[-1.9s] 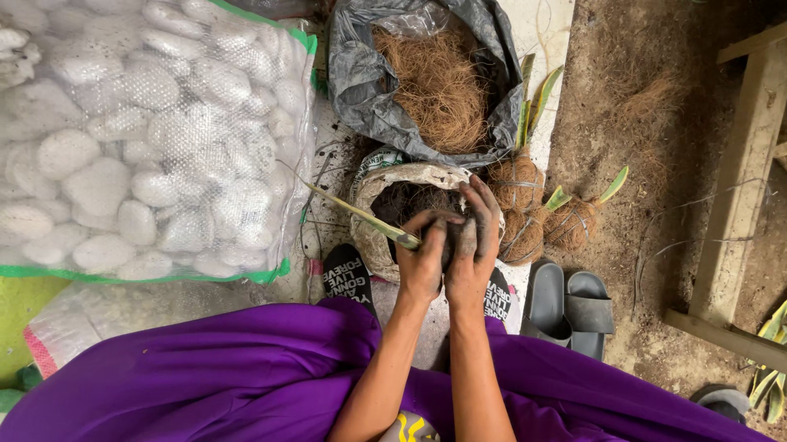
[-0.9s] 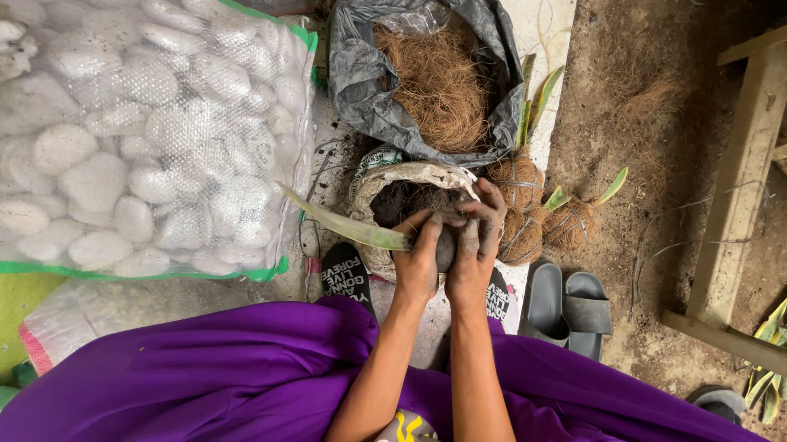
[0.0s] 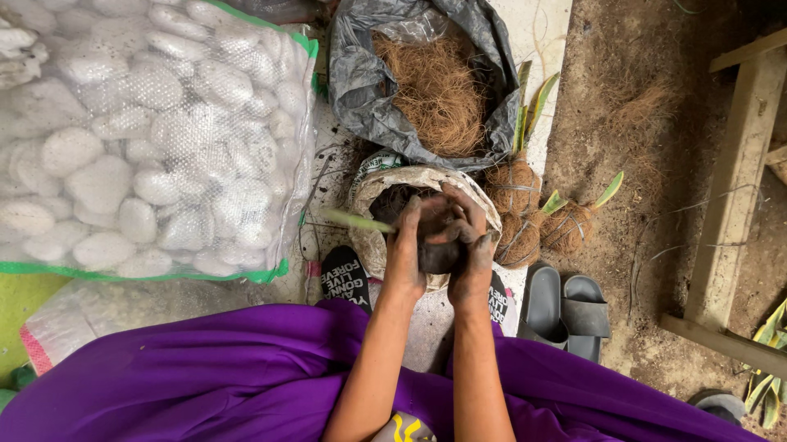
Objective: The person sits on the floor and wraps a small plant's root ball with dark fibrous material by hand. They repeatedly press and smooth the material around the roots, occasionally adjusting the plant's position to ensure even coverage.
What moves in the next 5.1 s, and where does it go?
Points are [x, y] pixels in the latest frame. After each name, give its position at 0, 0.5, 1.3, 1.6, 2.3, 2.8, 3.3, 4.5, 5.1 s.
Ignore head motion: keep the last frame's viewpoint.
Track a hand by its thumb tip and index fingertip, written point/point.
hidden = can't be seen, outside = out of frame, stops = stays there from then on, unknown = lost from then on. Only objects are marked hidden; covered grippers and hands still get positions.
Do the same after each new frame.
snake plant with soil root ball: [435, 253] [455, 257] [446, 251] [455, 252] [448, 246] [454, 259] [441, 244] [441, 252] [450, 252]
left hand: [414, 209]/[438, 205] [457, 229]/[469, 222] [447, 227]/[458, 229] [448, 226]/[467, 225] [441, 220]/[445, 214] [448, 237]/[469, 235] [420, 208]/[429, 195] [431, 213]/[407, 177] [447, 224]/[459, 225]
right hand: [484, 246]/[453, 203] [490, 222]/[467, 194] [469, 223]/[462, 212] [504, 232]/[452, 191] [483, 231]/[460, 199] [515, 218]/[471, 193] [458, 240]/[451, 227] [464, 229]/[444, 228] [514, 220]/[458, 182]

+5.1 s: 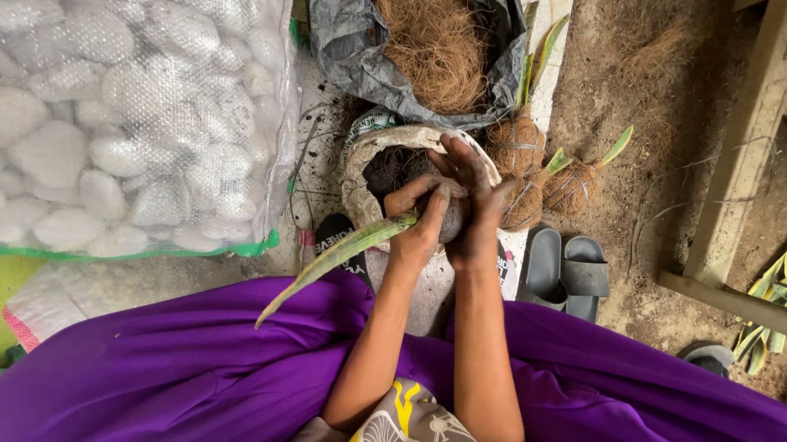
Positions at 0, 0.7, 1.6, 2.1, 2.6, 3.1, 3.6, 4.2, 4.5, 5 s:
left hand: [446, 188]/[458, 188] [423, 178]/[429, 172] [428, 177]/[441, 163] [434, 183]/[458, 174] [418, 171]/[447, 168] [439, 195]/[462, 175] [414, 164]/[436, 156] [457, 193]/[468, 180] [445, 186]/[429, 139] [429, 188]/[444, 178]
right hand: [517, 182]/[457, 142] [497, 200]/[448, 158] [494, 206]/[440, 195] [524, 191]/[477, 146] [490, 205]/[448, 208] [518, 196]/[463, 152] [485, 201]/[439, 211] [521, 190]/[460, 148] [460, 195]/[438, 191] [470, 184]/[473, 142]

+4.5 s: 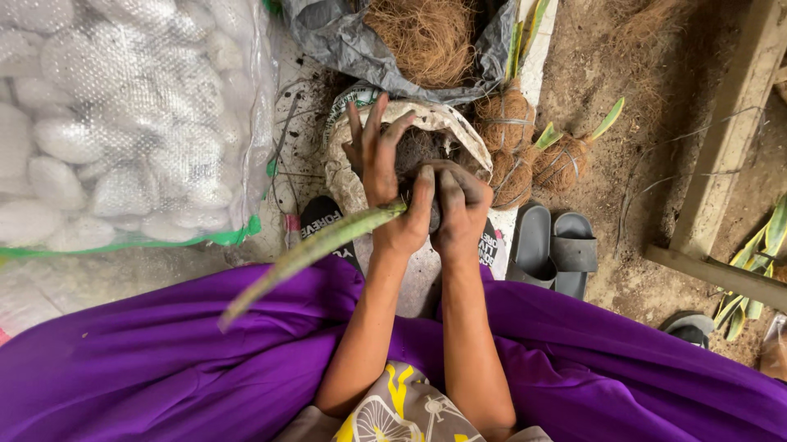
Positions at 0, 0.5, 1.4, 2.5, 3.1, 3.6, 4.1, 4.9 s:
snake plant with soil root ball: [435, 206] [429, 194] [426, 196] [435, 194] [422, 197] [410, 192] [433, 205] [375, 174]
left hand: [431, 166]/[414, 116] [416, 168]/[431, 158] [417, 161]/[431, 160] [426, 168]/[439, 164] [398, 172]/[395, 126] [393, 162]/[410, 158] [422, 160]/[401, 118] [372, 147]/[364, 143]
right hand: [448, 175]/[426, 171] [458, 163]/[461, 119] [464, 182]/[445, 146] [510, 169]/[464, 115] [447, 162]/[415, 166] [451, 174]/[421, 130] [451, 170]/[429, 173] [401, 191]/[417, 187]

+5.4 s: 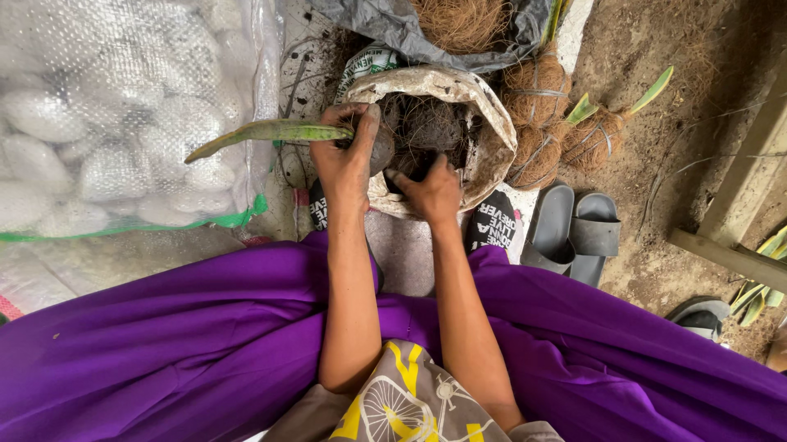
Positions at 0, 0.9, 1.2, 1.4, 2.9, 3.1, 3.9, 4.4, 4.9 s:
snake plant with soil root ball: [378, 147] [416, 177] [419, 179] [420, 179] [418, 187] [419, 179] [416, 183] [403, 189] [380, 196]
clump of dark fibrous soil: [430, 128] [449, 135] [448, 133] [450, 132] [462, 146] [456, 133] [457, 125] [462, 136] [482, 134]
left hand: [373, 114]/[365, 110] [453, 172]/[434, 116] [449, 167]/[434, 115] [449, 164]/[432, 115] [427, 165]/[422, 129] [423, 150]/[418, 122] [446, 159]/[409, 114] [407, 152]/[410, 135] [415, 177]/[388, 179]
right hand: [386, 174]/[435, 162] [492, 128]/[477, 116] [461, 130]/[470, 110] [466, 128]/[463, 112] [516, 125]/[506, 120] [523, 126]/[480, 107] [468, 139]/[479, 122] [519, 132]/[494, 117] [539, 127]/[534, 112]

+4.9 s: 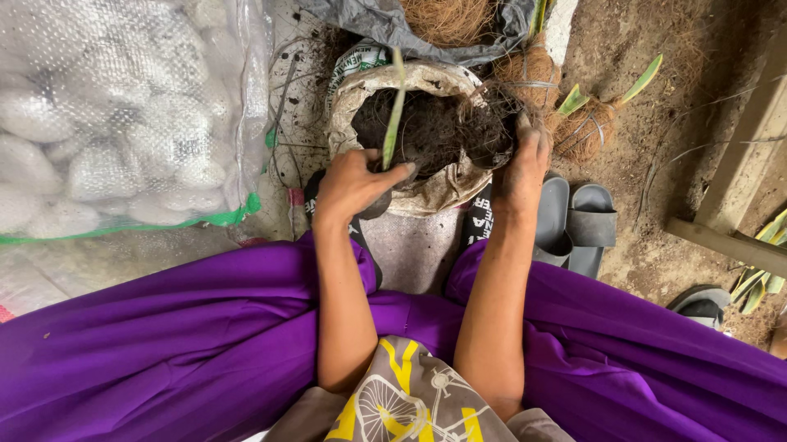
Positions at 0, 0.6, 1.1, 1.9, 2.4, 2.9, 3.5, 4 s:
snake plant with soil root ball: [375, 194] [409, 179] [405, 173] [407, 178] [409, 170] [406, 168] [376, 151] [352, 158]
clump of dark fibrous soil: [473, 128] [438, 120] [444, 122] [448, 128] [450, 121] [436, 114] [387, 80] [359, 73]
left hand: [409, 174]/[383, 177] [436, 152]/[403, 120] [421, 140]/[387, 120] [423, 147]/[400, 129] [404, 137]/[398, 119] [401, 138]/[385, 119] [353, 121]/[335, 108] [327, 129]/[323, 110]
right hand: [531, 120]/[527, 106] [468, 120]/[470, 100] [481, 121]/[482, 107] [521, 123]/[515, 109] [521, 132]/[517, 88] [501, 126]/[503, 112] [480, 133]/[477, 138] [567, 109]/[568, 97]

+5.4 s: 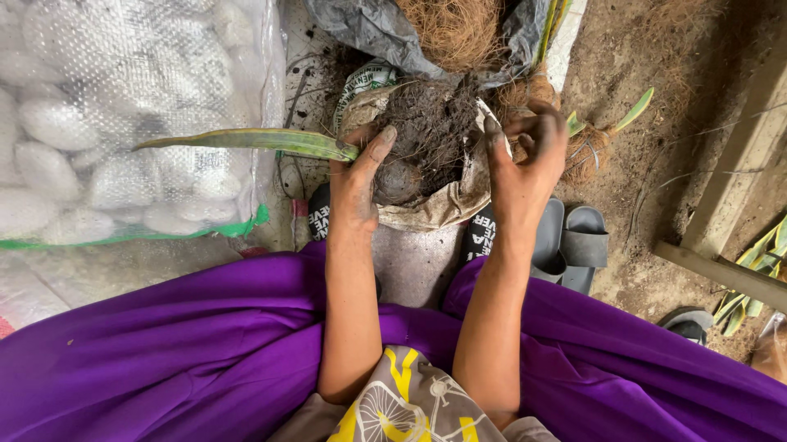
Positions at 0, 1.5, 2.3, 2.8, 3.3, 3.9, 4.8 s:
snake plant with soil root ball: [392, 179] [414, 189] [388, 197] [419, 177] [415, 174] [429, 167] [441, 150]
clump of dark fibrous soil: [433, 120] [479, 148] [539, 151] [462, 155] [447, 177] [473, 152] hidden
left hand: [387, 140]/[370, 128] [436, 168]/[421, 135] [413, 167]/[395, 170] [412, 133]/[428, 122] [400, 127]/[423, 145] [436, 154]/[428, 131] [448, 170]/[431, 129]
right hand: [492, 128]/[513, 113] [463, 155]/[470, 142] [532, 138]/[536, 127] [451, 164]/[453, 135] [430, 189]/[432, 154] [462, 160]/[469, 126] [508, 151]/[480, 105]

